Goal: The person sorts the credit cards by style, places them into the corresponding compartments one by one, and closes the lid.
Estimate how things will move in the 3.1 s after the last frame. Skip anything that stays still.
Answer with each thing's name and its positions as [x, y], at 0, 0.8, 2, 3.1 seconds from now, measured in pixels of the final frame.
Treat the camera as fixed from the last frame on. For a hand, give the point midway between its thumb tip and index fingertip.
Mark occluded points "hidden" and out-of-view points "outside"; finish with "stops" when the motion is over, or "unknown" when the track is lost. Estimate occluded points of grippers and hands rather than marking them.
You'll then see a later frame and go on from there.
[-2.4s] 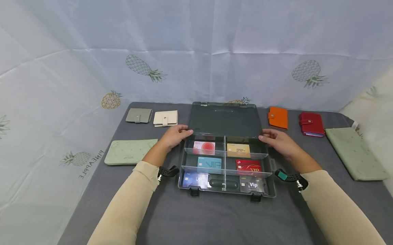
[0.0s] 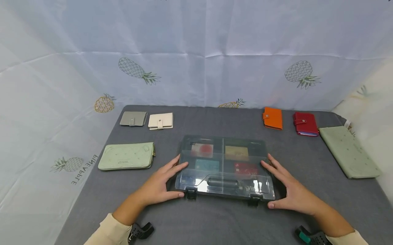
translucent gray compartment box with hinged lid: [224, 168] [224, 144] stops
left hand: [185, 180] [197, 165] [229, 175] [253, 172]
right hand: [266, 184] [218, 167] [234, 170] [254, 169]

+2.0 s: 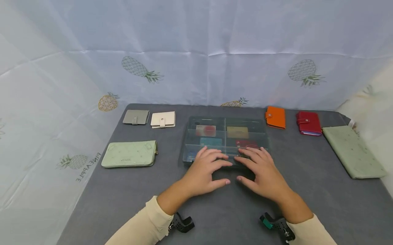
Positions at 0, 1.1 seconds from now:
left hand: [231, 174] [255, 171]
right hand: [236, 169] [257, 168]

